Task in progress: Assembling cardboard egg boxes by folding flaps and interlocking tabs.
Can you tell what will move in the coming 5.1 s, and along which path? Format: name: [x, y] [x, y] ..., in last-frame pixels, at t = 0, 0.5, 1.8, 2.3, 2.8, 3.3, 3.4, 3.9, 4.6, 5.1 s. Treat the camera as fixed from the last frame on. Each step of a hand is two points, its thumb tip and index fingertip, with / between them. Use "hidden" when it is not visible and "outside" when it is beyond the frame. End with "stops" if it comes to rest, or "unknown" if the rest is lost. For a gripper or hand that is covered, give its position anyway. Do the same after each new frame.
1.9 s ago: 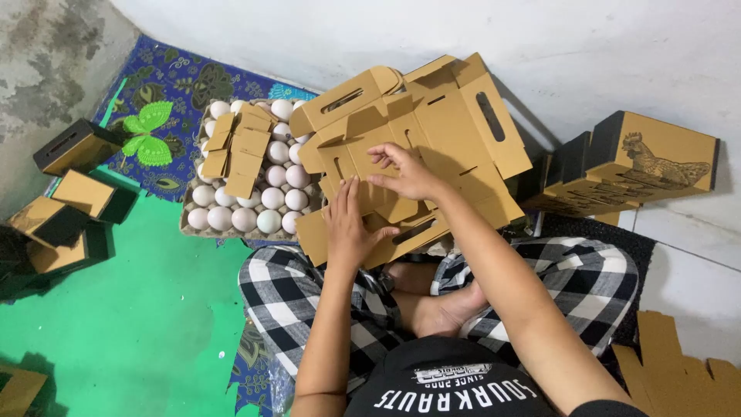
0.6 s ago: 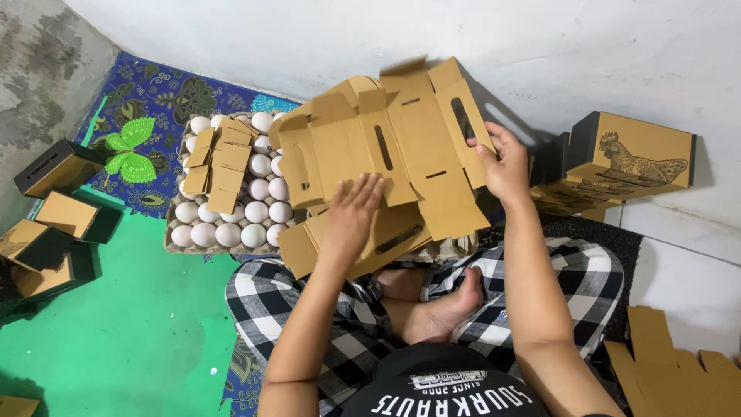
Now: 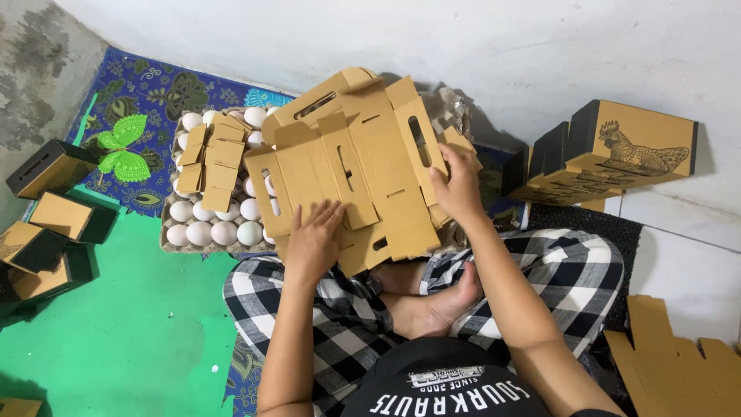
brown die-cut cardboard egg box: [351, 174] [345, 169] [342, 170] [345, 168] [344, 162] [352, 171] [351, 172] [350, 168] [356, 159] [356, 156]
left hand: [330, 234]/[344, 206] [363, 158]/[357, 136] [361, 149]/[345, 114] [362, 147]/[346, 113] [362, 145]/[341, 110] [360, 248]/[354, 206] [353, 241]/[353, 205] [346, 215]/[349, 211] [390, 198]/[388, 198] [397, 191]/[396, 187]
right hand: [430, 169]/[438, 144] [408, 124]/[404, 111] [335, 127]/[346, 91] [344, 151]/[352, 113] [410, 187]/[406, 150] [458, 199]/[443, 181] [459, 198]/[442, 182] [445, 188]/[443, 189] [430, 181]/[431, 185] [418, 186]/[421, 188]

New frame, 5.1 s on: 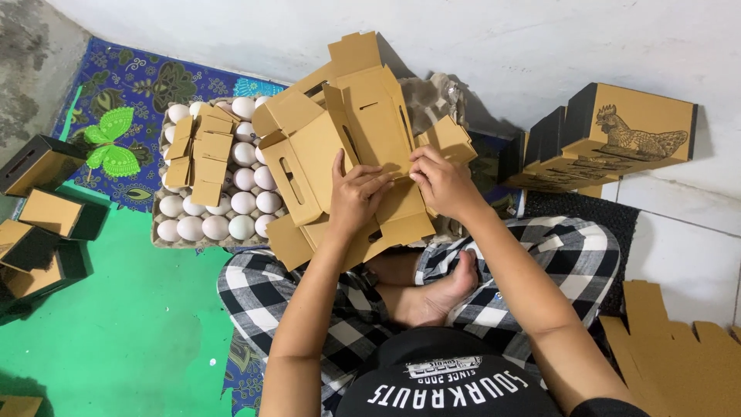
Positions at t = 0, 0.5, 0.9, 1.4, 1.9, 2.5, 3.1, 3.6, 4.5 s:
left hand: [391, 180]/[390, 176] [389, 178]/[388, 178] [390, 180]/[387, 180] [355, 168]/[350, 138] [403, 188]/[377, 141] [400, 188]/[385, 142] [397, 191]/[390, 147] [394, 187]/[390, 160] [396, 182]/[387, 171]
right hand: [412, 174]/[416, 176] [402, 213]/[403, 172] [419, 224]/[402, 176] [398, 172]/[424, 177] [398, 165]/[423, 171] [400, 161]/[418, 140] [392, 167]/[399, 157] [390, 164]/[401, 165] [395, 162]/[407, 174]

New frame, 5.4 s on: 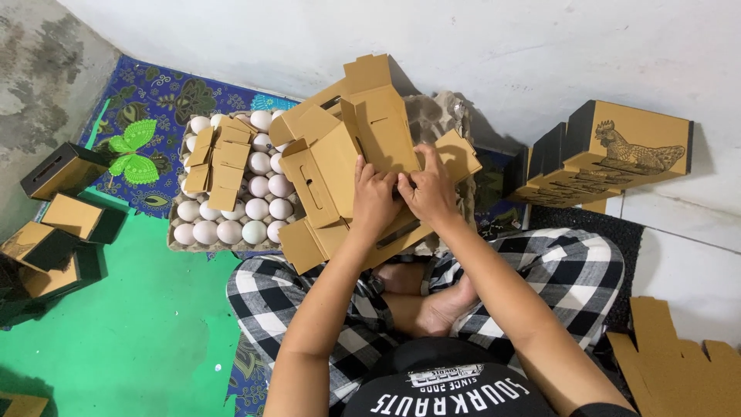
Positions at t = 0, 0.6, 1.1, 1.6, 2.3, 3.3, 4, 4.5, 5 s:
brown die-cut cardboard egg box: [359, 146] [359, 146] [357, 146] [358, 143] [357, 147] [358, 152] [365, 158] [367, 170] [364, 172]
left hand: [400, 192]/[395, 181] [398, 191]/[394, 181] [398, 188]/[394, 183] [402, 184]/[396, 182] [418, 213]/[396, 146] [411, 195]/[406, 174] [306, 206]/[318, 202] [295, 216]/[291, 186] [350, 238]/[336, 201]
right hand: [400, 174]/[414, 187] [399, 174]/[414, 185] [398, 174]/[414, 186] [400, 171]/[413, 184] [434, 165]/[433, 144] [465, 176]/[460, 159] [472, 157]/[486, 140] [447, 183]/[456, 146] [419, 187]/[378, 182]

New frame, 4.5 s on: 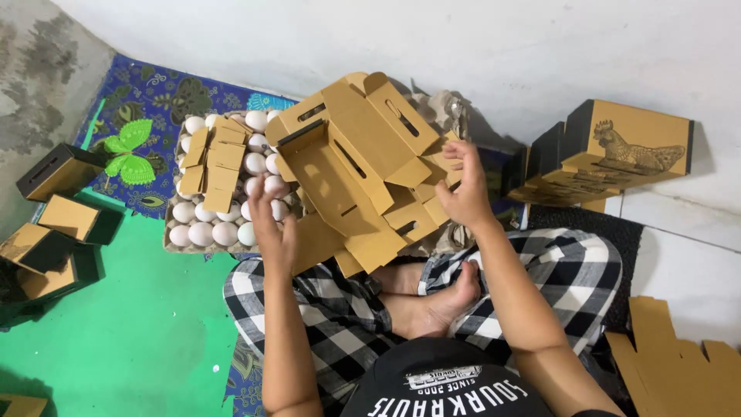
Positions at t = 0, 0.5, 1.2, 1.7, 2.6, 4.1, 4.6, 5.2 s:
brown die-cut cardboard egg box: [359, 168] [357, 170] [376, 156] [377, 154] [373, 149] [374, 144] [374, 142] [378, 137]
left hand: [287, 215]/[283, 185] [343, 237]/[328, 200] [355, 206]/[351, 183] [360, 200]/[355, 198] [363, 193]/[354, 193] [356, 185]/[324, 153] [354, 180]/[347, 163] [352, 179]/[354, 184]
right hand: [440, 180]/[449, 143] [412, 185]/[371, 180] [400, 183]/[407, 180] [394, 190]/[399, 188] [376, 235]/[379, 185] [369, 177]/[388, 167] [368, 179]/[374, 171] [367, 186]/[376, 162]

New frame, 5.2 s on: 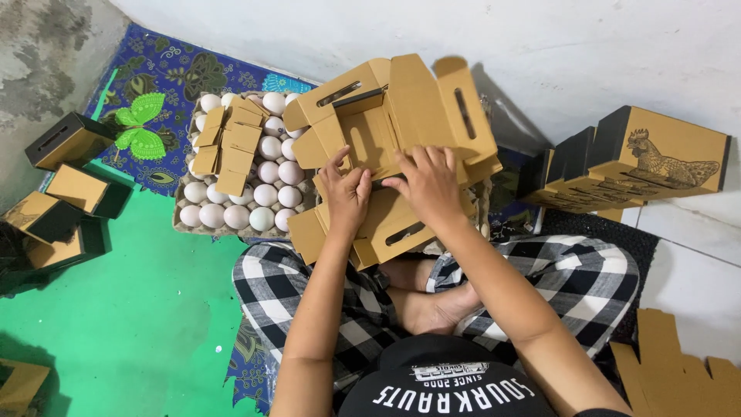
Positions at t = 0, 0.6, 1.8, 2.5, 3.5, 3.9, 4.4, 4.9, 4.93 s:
brown die-cut cardboard egg box: [399, 130] [399, 130] [401, 134] [399, 133] [370, 131] [377, 123] [387, 139] stops
left hand: [370, 171]/[370, 176] [368, 171]/[368, 175] [374, 177]/[367, 154] [374, 177]/[364, 153] [326, 175]/[315, 153] [356, 178]/[338, 150] [389, 206]/[341, 166] [394, 202]/[343, 154] [393, 202]/[343, 153]
right hand: [384, 180]/[394, 155] [355, 202]/[383, 184] [359, 190]/[380, 184] [357, 192]/[380, 186] [399, 193]/[442, 127] [415, 173]/[439, 130] [406, 200]/[441, 152] [401, 198]/[434, 135] [401, 199]/[434, 135]

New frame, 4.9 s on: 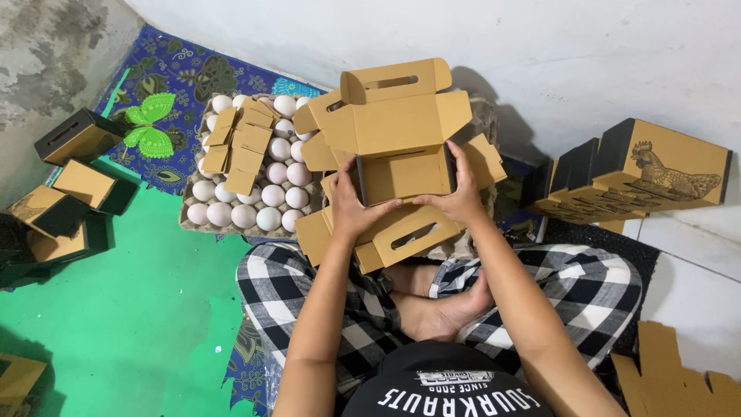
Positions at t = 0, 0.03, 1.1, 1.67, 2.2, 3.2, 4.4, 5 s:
brown die-cut cardboard egg box: [399, 145] [400, 145] [393, 147] [398, 147] [427, 139] stops
slotted cardboard divider strip: [247, 159] [247, 159] [245, 152] [272, 173] [388, 166] [405, 178] [429, 183] [458, 159]
slotted cardboard divider strip: hidden hidden hidden hidden hidden [363, 176] [360, 184] [337, 182]
left hand: [403, 205]/[355, 156] [402, 205]/[354, 156] [271, 174]/[234, 161] [292, 171]/[260, 159] [382, 184]/[381, 167] [388, 194]/[387, 192] [409, 211]/[402, 213] [318, 191]/[316, 192]
right hand: [410, 202]/[445, 142] [409, 203]/[445, 142] [408, 202]/[446, 142] [412, 214]/[456, 138] [442, 174]/[425, 156] [417, 185]/[421, 187] [444, 174]/[449, 174] [475, 157]/[476, 162]

